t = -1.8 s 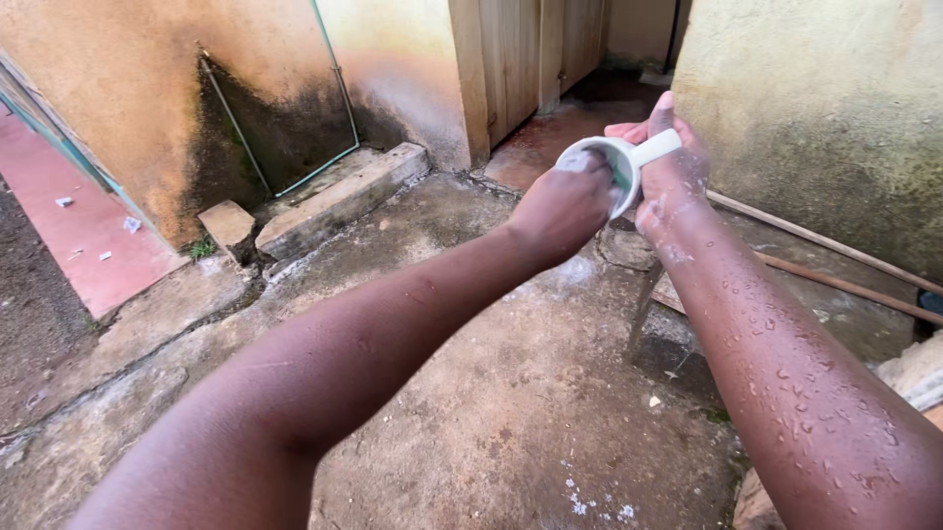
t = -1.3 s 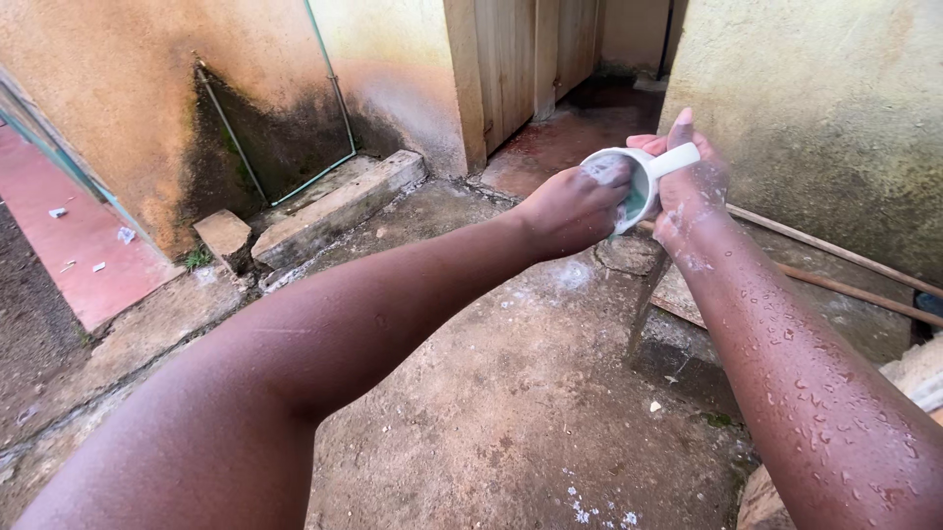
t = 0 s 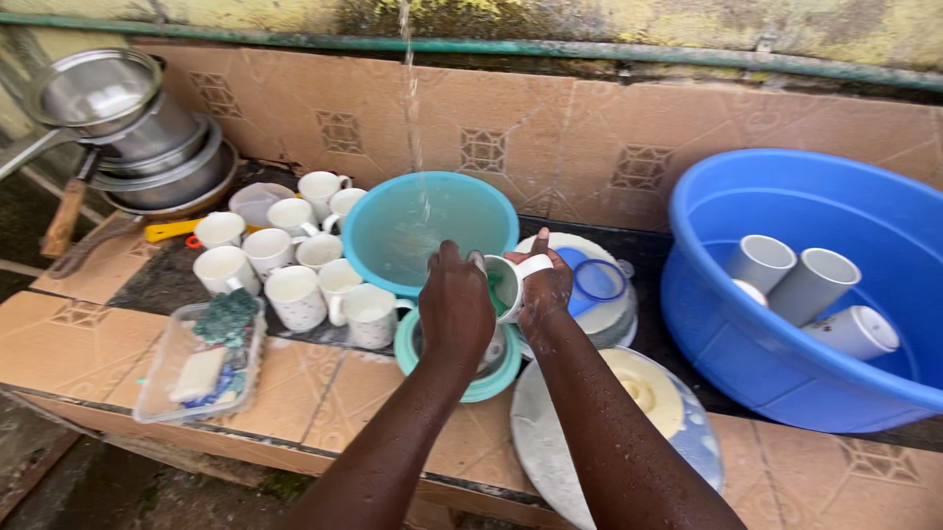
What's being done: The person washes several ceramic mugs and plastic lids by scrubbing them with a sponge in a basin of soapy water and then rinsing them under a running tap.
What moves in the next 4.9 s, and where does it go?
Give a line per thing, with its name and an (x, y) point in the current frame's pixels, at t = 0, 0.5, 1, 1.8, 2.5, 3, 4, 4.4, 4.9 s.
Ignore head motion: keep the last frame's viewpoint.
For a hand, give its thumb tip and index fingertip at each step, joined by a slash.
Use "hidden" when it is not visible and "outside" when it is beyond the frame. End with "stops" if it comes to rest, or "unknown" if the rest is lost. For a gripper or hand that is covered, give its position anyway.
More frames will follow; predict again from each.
white speckled ceramic mug: (505, 287) (575, 290) (562, 265) (496, 265) (519, 247) (523, 279) (482, 256) (494, 251) (533, 228)
green scrubbing sponge: (497, 287) (526, 269) (552, 253) (487, 272) (489, 244) (491, 227) (511, 210) (473, 221) (529, 222)
left hand: (482, 271)/(471, 261) (546, 325)/(564, 305) (556, 258)/(547, 237) (482, 299)/(485, 291) (538, 280)/(538, 263) (522, 222)/(515, 232) (549, 260)/(538, 225) (464, 216)/(475, 208) (530, 262)/(534, 213)
right hand: (546, 230)/(517, 252) (590, 221)/(568, 250) (603, 222)/(572, 247) (544, 217)/(523, 242) (545, 186)/(525, 221) (556, 258)/(531, 250) (524, 241)/(513, 241) (525, 239)/(521, 231) (548, 224)/(532, 223)

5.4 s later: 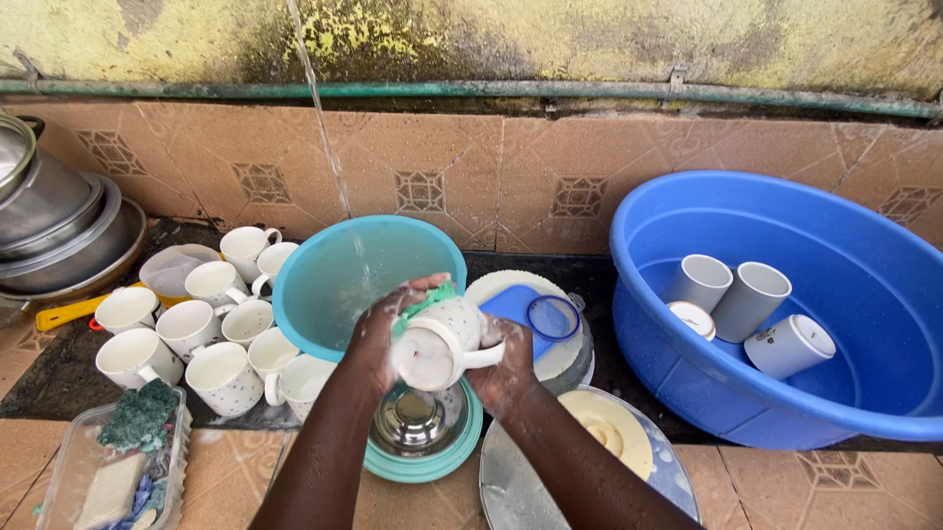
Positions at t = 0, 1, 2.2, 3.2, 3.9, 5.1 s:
white speckled ceramic mug: (439, 343) (397, 341) (479, 342) (474, 339) (486, 333) (474, 351)
green scrubbing sponge: (421, 306) (467, 310) (444, 319) (413, 306) (443, 335) (444, 308)
left hand: (415, 290)/(440, 285) (465, 323)/(456, 305) (450, 321)/(425, 299) (425, 310)/(409, 300) (442, 345)/(445, 330) (444, 316)/(451, 305)
right hand: (488, 319)/(459, 309) (451, 332)/(435, 331) (505, 334)/(489, 322) (512, 328)/(488, 321) (520, 321)/(507, 312) (508, 326)/(486, 326)

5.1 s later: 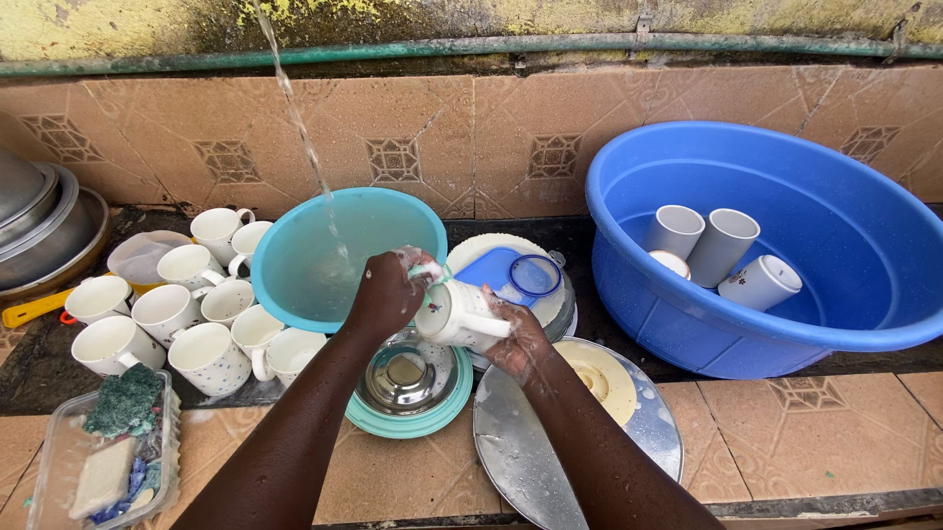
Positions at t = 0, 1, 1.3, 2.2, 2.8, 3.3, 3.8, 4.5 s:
white speckled ceramic mug: (458, 315) (462, 325) (420, 292) (446, 271) (453, 280) (431, 282) (451, 262) (441, 318)
green scrubbing sponge: (426, 272) (433, 268) (450, 266) (428, 284) (433, 327) (431, 274) (473, 315) (426, 270)
left hand: (427, 281)/(433, 270) (446, 260)/(426, 248) (470, 289)/(466, 267) (447, 318)/(442, 289) (430, 323)/(424, 306) (446, 293)/(426, 265) (462, 340)/(467, 301) (444, 284)/(426, 271)
right hand: (491, 288)/(469, 291) (477, 293)/(458, 296) (472, 291)/(457, 287) (475, 276)/(447, 273) (472, 286)/(455, 277) (456, 294)/(433, 284) (487, 275)/(462, 265) (454, 318)/(436, 307)

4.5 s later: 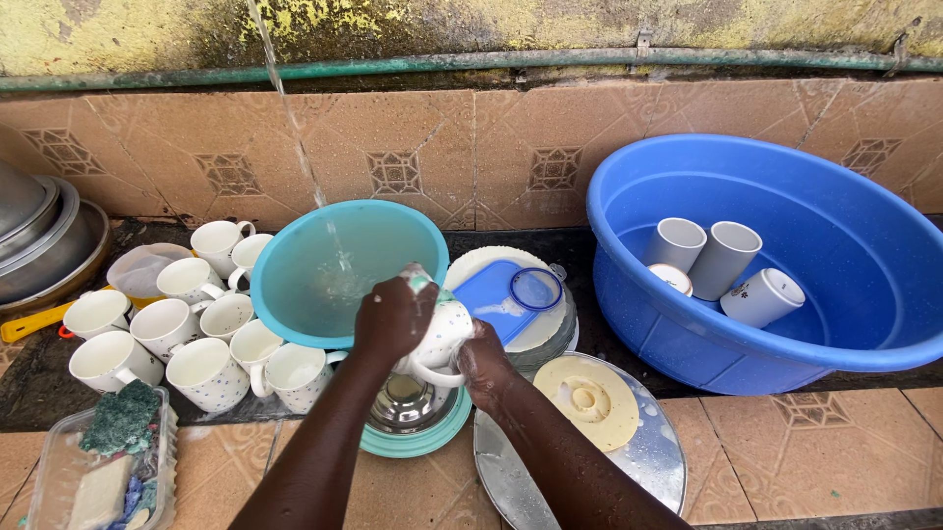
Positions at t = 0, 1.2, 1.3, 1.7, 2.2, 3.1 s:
white speckled ceramic mug: (439, 334) (446, 317) (451, 302) (440, 321) (436, 316) (419, 276)
green scrubbing sponge: (424, 286) (409, 280) (397, 288) (400, 304) (408, 328) (400, 310)
left hand: (442, 301)/(424, 287) (416, 288)/(408, 273) (404, 292)/(393, 275) (408, 299)/(395, 266) (429, 315)/(396, 290) (416, 312)/(369, 277)
right hand: (452, 334)/(434, 322) (457, 303)/(438, 287) (464, 293)/(446, 276) (448, 314)/(436, 300) (437, 320)/(422, 303) (449, 301)/(418, 292)

